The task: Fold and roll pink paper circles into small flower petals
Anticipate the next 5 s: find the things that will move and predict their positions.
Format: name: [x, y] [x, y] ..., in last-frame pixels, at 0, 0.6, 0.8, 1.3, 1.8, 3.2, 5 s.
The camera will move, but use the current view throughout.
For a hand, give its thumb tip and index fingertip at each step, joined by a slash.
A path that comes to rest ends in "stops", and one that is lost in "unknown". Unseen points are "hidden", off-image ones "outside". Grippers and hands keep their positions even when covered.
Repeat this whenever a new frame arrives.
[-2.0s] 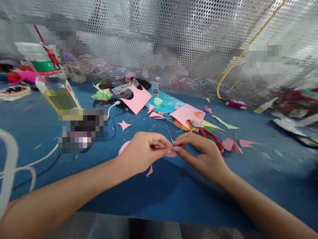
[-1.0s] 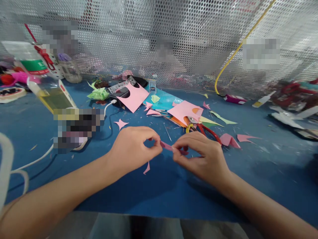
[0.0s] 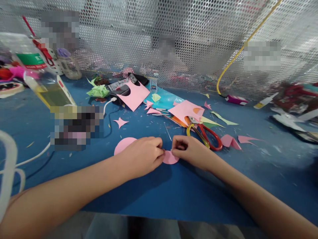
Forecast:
pink paper circle: [169, 157] [169, 157] [169, 157] [172, 153] [173, 152] [163, 155] [164, 155]
left hand: [163, 154]/[160, 158] [165, 160]/[164, 156] [166, 162]/[163, 157] [165, 154]/[166, 154] [163, 151]/[168, 150] [160, 158]/[155, 161] unknown
right hand: [175, 151]/[178, 153] [180, 152]/[187, 153] [179, 145]/[182, 147] [174, 157]/[166, 154] [174, 146]/[167, 134] [164, 151]/[170, 156] [175, 166]/[178, 170]

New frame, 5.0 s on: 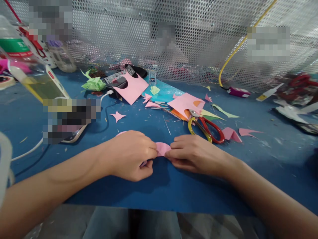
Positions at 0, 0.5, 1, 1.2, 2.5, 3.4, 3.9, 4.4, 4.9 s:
pink paper circle: [162, 149] [161, 151] [163, 150] [161, 150] [161, 141] [164, 132] [160, 140] [164, 145] [165, 144]
right hand: [173, 160]/[176, 163] [180, 157]/[179, 161] [166, 154]/[164, 143] [166, 154]/[160, 146] [174, 147]/[169, 146] [172, 136]/[170, 134] [169, 143]/[163, 143] [171, 141]/[165, 137] [169, 139]/[167, 130]

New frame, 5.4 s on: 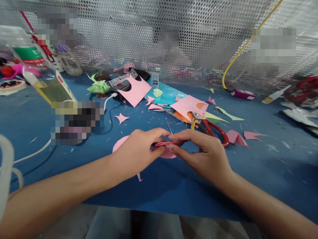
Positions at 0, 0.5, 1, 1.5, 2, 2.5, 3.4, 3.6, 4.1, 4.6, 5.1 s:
pink paper circle: [168, 149] [167, 148] [169, 153] [168, 149] [168, 150] [169, 144] [171, 143] [172, 145] [172, 147] [173, 150] [176, 147]
left hand: [165, 146]/[171, 137] [164, 146]/[166, 152] [168, 151]/[158, 160] [169, 144]/[171, 135] [168, 141]/[173, 144] [173, 142]/[174, 143] [171, 142]/[175, 141] [169, 142]/[175, 143] [169, 144]/[175, 144] [168, 151]/[176, 151] [170, 147]/[177, 147]
right hand: [170, 145]/[169, 139] [171, 143]/[169, 138] [174, 144]/[169, 141] [171, 143]/[166, 141] [172, 148]/[169, 144] [175, 144]/[172, 143] [179, 143]/[175, 142] [178, 144]/[176, 145] [177, 145]/[177, 149] [178, 151]/[173, 151] [177, 145]/[172, 146]

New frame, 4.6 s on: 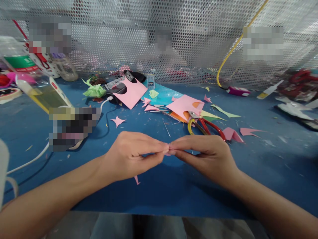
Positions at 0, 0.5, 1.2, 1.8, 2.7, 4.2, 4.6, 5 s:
pink paper circle: [168, 151] [171, 149] [167, 149] [168, 132] stops
pink paper circle: hidden hidden hidden [122, 156] [147, 138] [157, 154] [161, 142] [156, 138]
pink paper circle: hidden hidden hidden hidden [148, 138] [144, 133] stops
left hand: [163, 152]/[170, 153] [164, 149]/[171, 148] [164, 142]/[161, 145] [120, 154]/[123, 146] [151, 127]/[150, 134] [163, 159]/[146, 162] [158, 150]/[142, 155] [160, 145]/[153, 154]
right hand: [173, 152]/[168, 153] [173, 146]/[167, 148] [168, 142]/[168, 146] [165, 137]/[167, 134] [166, 144]/[158, 135] [162, 149]/[161, 152] [163, 149]/[165, 134] [193, 119]/[207, 110]

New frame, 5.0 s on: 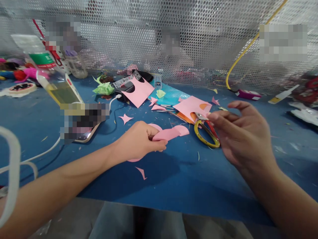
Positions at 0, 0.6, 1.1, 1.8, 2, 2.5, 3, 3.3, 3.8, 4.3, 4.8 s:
pink paper circle: [165, 135] [204, 111] [174, 137] [176, 138] [173, 138] [173, 142] [174, 140] [174, 140] [169, 143] [170, 153] [172, 151]
left hand: [168, 143]/[160, 151] [167, 136]/[166, 136] [174, 138]/[175, 141] [171, 138]/[175, 135] [172, 132]/[174, 134] [174, 133]/[173, 143] [172, 130]/[168, 142] [173, 130]/[169, 142] [164, 136]/[162, 141] [168, 161]/[163, 156] [168, 165]/[165, 155]
right hand: [203, 119]/[218, 111] [200, 118]/[206, 106] [179, 139]/[177, 125] [181, 140]/[180, 128] [180, 139]/[179, 130] [182, 142]/[182, 137] [183, 143]/[178, 132] [182, 143]/[178, 131] [180, 149]/[179, 153] [179, 164]/[174, 165] [177, 173]/[171, 159]

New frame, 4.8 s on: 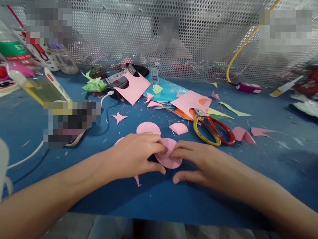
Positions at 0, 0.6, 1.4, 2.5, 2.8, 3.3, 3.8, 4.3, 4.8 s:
left hand: [165, 169]/[161, 158] [161, 153]/[165, 152] [156, 157]/[157, 158] [163, 168]/[163, 165] [158, 166]/[155, 163] [159, 157]/[152, 161] [161, 156]/[158, 157] [164, 156]/[162, 159] [163, 159]/[160, 160]
right hand: [175, 179]/[168, 162] [176, 158]/[180, 164] [175, 154]/[182, 161] [181, 167]/[186, 172] [190, 169]/[197, 181] [191, 151]/[186, 156] [195, 136]/[179, 133] [210, 130]/[182, 116] [220, 139]/[187, 120]

